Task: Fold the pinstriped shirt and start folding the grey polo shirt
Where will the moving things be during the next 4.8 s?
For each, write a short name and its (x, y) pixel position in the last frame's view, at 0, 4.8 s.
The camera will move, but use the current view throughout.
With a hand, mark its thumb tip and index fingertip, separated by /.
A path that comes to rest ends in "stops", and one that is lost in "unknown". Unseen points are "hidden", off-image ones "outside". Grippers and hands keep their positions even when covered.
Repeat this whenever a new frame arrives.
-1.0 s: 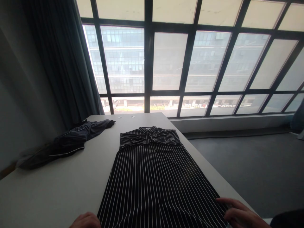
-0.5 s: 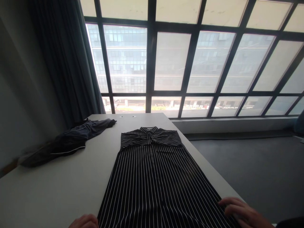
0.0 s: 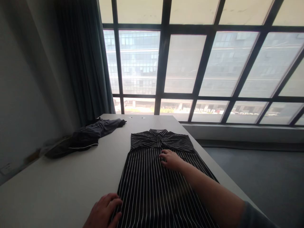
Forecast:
right hand: (162, 161)/(160, 157) (205, 222)/(204, 223)

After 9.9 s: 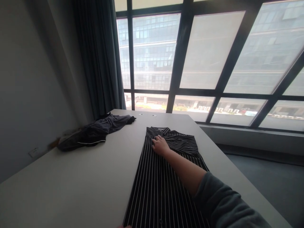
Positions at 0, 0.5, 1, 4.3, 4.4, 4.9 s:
right hand: (152, 146)/(152, 140) (142, 165)/(142, 156) (173, 149)/(171, 144) outside/(173, 219) outside/(173, 217) outside

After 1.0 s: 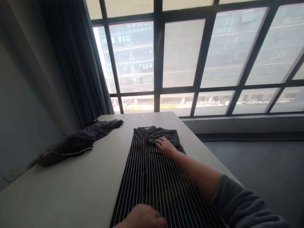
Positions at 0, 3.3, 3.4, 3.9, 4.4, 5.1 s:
black pinstriped shirt: (157, 176) (157, 176) (157, 176) (157, 176) (157, 176) (147, 195)
right hand: (156, 144)/(155, 141) (167, 216)/(156, 204) (167, 216)/(156, 202) outside outside outside

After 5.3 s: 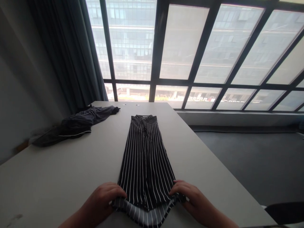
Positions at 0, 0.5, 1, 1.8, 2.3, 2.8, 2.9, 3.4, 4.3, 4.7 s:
black pinstriped shirt: (145, 168) (145, 151) (145, 153) (145, 151) (144, 150) (145, 168) (145, 168) (145, 168) (146, 164) (146, 159)
left hand: (111, 200)/(125, 200) (125, 158)/(126, 159) (126, 151)/(126, 152) (122, 174)/(130, 173) (122, 170)/(129, 170) (121, 203)/(127, 200) (120, 199)/(126, 191) (130, 135)/(130, 130) (134, 124)/(133, 124) (135, 120)/(133, 120)
right hand: (182, 200)/(171, 197) (168, 156)/(163, 152) (166, 152)/(162, 148) (173, 173)/(165, 171) (169, 172)/(165, 173) (179, 204)/(176, 205) (179, 203)/(175, 198) (160, 134)/(159, 129) (156, 125)/(156, 123) (157, 121)/(157, 119)

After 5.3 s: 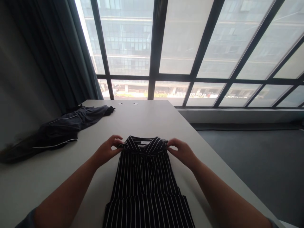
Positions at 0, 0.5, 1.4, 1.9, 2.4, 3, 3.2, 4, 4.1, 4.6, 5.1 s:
black pinstriped shirt: (146, 184) (147, 190) (147, 193) (146, 190) (146, 187) (146, 189) (146, 189) (145, 189) (145, 189) (143, 188) (143, 187)
left hand: (123, 149)/(122, 141) (129, 159)/(134, 148) (141, 153)/(141, 144) (126, 144)/(128, 142) (124, 139)/(124, 140) (134, 152)/(133, 144) (120, 155)/(120, 146) (122, 152)/(122, 152) (122, 153)/(122, 153) (119, 155)/(121, 155) (120, 155)/(120, 155)
right hand: (167, 149)/(166, 146) (164, 159)/(161, 141) (153, 152)/(155, 142) (160, 144)/(158, 141) (161, 140)/(159, 140) (155, 150)/(153, 141) (153, 161)/(148, 153) (155, 151)/(149, 149) (152, 155)/(144, 150) (122, 164)/(124, 158) (127, 160)/(126, 158)

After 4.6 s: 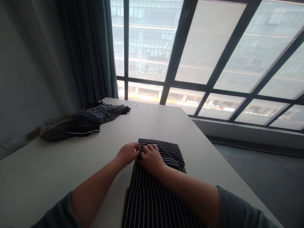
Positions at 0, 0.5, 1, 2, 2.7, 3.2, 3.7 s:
black pinstriped shirt: (158, 185) (157, 184) (157, 187) (161, 186) stops
left hand: (137, 151)/(139, 151) (137, 151)/(137, 151) (137, 153)/(140, 153) (152, 153)/(153, 144) (179, 173)/(181, 164) (178, 167)/(182, 162) (136, 160)/(138, 157)
right hand: (140, 159)/(141, 155) (144, 156)/(143, 155) (149, 170)/(142, 157) (163, 175)/(157, 164) (185, 165)/(182, 163) (185, 164)/(184, 166) (184, 166)/(178, 162)

